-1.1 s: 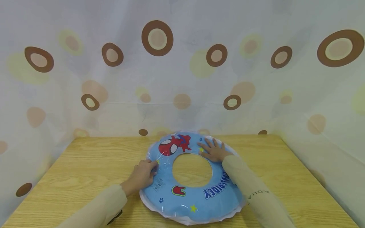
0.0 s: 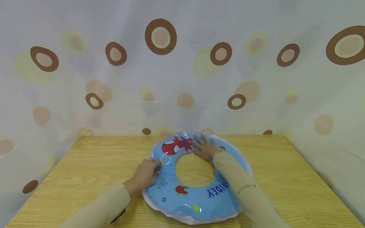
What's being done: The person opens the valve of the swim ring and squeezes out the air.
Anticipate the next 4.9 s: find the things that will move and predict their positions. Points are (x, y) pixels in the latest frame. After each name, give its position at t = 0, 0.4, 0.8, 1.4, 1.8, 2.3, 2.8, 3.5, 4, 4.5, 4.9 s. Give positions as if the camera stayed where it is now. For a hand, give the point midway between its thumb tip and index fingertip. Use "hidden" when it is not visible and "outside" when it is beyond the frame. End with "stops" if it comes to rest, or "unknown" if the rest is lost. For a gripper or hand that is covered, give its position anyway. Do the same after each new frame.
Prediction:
right hand: (195, 144) (188, 142) (186, 144) (183, 143) (178, 147) unknown

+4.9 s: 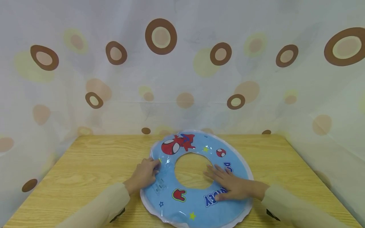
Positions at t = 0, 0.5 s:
right hand: (213, 180) (207, 194)

